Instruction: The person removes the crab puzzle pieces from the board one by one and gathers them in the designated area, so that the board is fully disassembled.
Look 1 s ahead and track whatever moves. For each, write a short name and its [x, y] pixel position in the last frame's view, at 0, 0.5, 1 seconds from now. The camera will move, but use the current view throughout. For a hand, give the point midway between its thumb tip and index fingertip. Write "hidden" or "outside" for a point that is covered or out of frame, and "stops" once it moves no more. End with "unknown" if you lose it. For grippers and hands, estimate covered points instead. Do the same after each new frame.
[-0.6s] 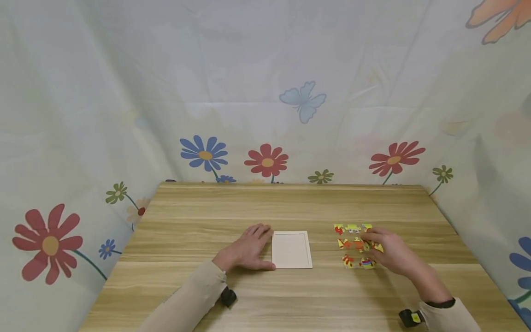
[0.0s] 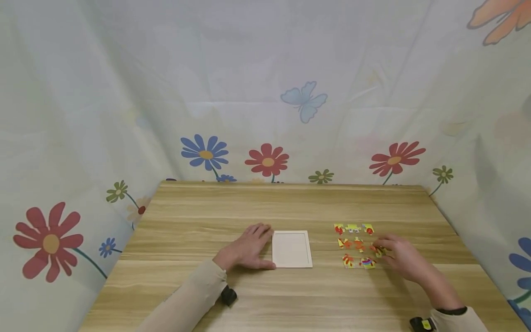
right hand: [368, 248] [373, 255] [373, 261]

